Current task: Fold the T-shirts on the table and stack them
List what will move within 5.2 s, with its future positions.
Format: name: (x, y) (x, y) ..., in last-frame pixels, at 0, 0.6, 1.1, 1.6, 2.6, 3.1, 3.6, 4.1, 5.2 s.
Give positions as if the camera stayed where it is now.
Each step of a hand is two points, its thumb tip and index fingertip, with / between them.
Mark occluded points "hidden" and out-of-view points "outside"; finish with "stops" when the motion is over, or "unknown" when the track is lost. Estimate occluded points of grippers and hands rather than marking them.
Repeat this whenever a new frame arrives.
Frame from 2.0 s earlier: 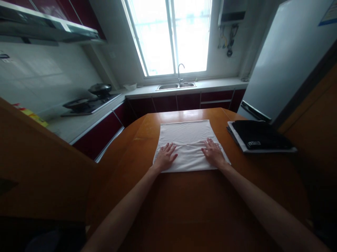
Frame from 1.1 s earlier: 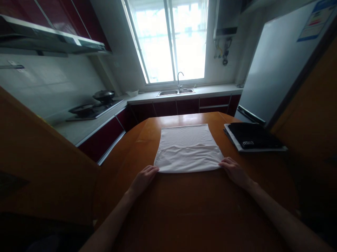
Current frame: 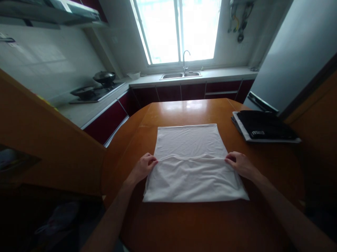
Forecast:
white T-shirt: (191, 163) (191, 162) (191, 162) (191, 162) (191, 162) (191, 162) (191, 165) (193, 184) (190, 165)
left hand: (158, 161)/(157, 164) (156, 158)/(157, 158) (179, 171)/(179, 157) (178, 172)/(178, 158) (155, 200)/(160, 188) (143, 198)/(155, 194) (141, 202)/(148, 202) (121, 218)/(127, 217) (156, 146)/(158, 147)
right hand: (226, 159)/(225, 162) (226, 155)/(225, 156) (200, 171)/(199, 157) (215, 166)/(217, 154) (231, 196)/(224, 182) (246, 195)/(235, 191) (252, 200)/(243, 198) (281, 208)/(272, 203) (220, 142)/(219, 142)

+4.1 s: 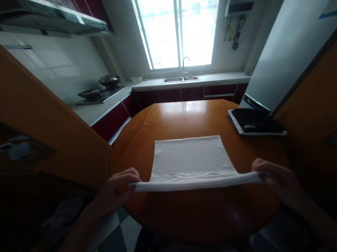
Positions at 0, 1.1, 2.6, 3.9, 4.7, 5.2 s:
white T-shirt: (192, 166) (190, 157) (189, 152) (189, 149) stops
left hand: (135, 186)/(139, 187) (160, 139)/(160, 140) (158, 135)/(159, 137) (159, 136)/(160, 138) (158, 133)/(158, 132) (185, 143)/(186, 136)
right hand: (261, 175)/(256, 174) (217, 135)/(216, 136) (215, 132)/(214, 132) (215, 130)/(214, 130) (213, 131)/(214, 131) (189, 142)/(191, 135)

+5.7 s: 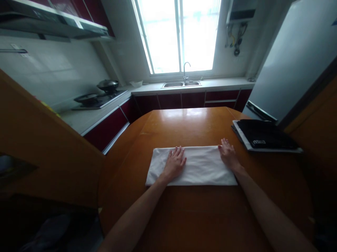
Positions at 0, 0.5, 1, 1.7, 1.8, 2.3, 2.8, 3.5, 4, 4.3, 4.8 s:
left hand: (184, 158)/(184, 149) (156, 149)/(156, 149) (159, 148)/(159, 145) (179, 158)/(177, 149) (173, 155)/(170, 147) (157, 148)/(156, 147) (172, 151)/(171, 144) (193, 169)/(192, 156) stops
right hand: (220, 146)/(221, 140) (223, 148)/(222, 147) (230, 144)/(227, 142) (207, 156)/(209, 146) (211, 154)/(213, 146) (233, 145)/(229, 143) (229, 146)/(225, 146) stops

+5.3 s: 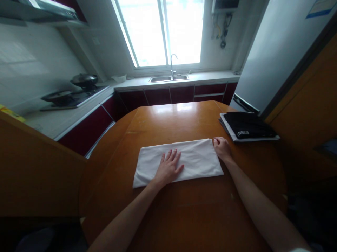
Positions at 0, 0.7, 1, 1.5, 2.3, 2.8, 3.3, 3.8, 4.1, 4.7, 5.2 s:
white T-shirt: (182, 160) (182, 160) (182, 160) (182, 160) (182, 160) (182, 161) (182, 161) (162, 163) (162, 163) (166, 162) (157, 166)
right hand: (215, 140)/(213, 139) (216, 139)/(214, 137) (196, 150)/(192, 141) (188, 158)/(189, 147) (188, 157)/(189, 146) (210, 150)/(214, 151) (208, 154)/(207, 153) (180, 167)/(177, 154) (187, 159)/(183, 156) (178, 176)/(174, 160) (181, 182)/(168, 173)

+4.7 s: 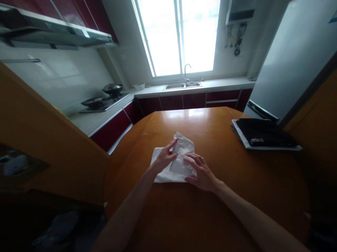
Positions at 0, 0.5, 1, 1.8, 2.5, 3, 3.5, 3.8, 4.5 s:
white T-shirt: (177, 160) (169, 164) stops
left hand: (180, 154)/(178, 139) (158, 163)/(157, 148) unknown
right hand: (188, 175)/(185, 160) (191, 182)/(179, 172) (190, 183)/(177, 177) (185, 187)/(174, 180) (171, 155)/(174, 146) (173, 164)/(172, 154) (189, 163)/(187, 157) (189, 160)/(187, 159) (188, 158)/(186, 158)

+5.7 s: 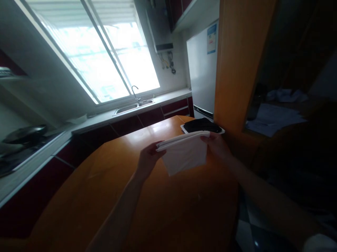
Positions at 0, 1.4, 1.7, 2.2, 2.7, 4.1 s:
white T-shirt: (184, 151) (202, 127) (202, 128) (198, 128) stops
left hand: (167, 150)/(164, 142) (189, 123)/(186, 121) (194, 123)/(192, 119) (182, 129)/(178, 124) (156, 167)/(153, 159) (157, 177)/(157, 167)
right hand: (201, 137)/(200, 136) (202, 118)/(203, 116) (199, 119)/(201, 115) (195, 115)/(195, 111) (161, 161)/(161, 154) (158, 175)/(156, 167)

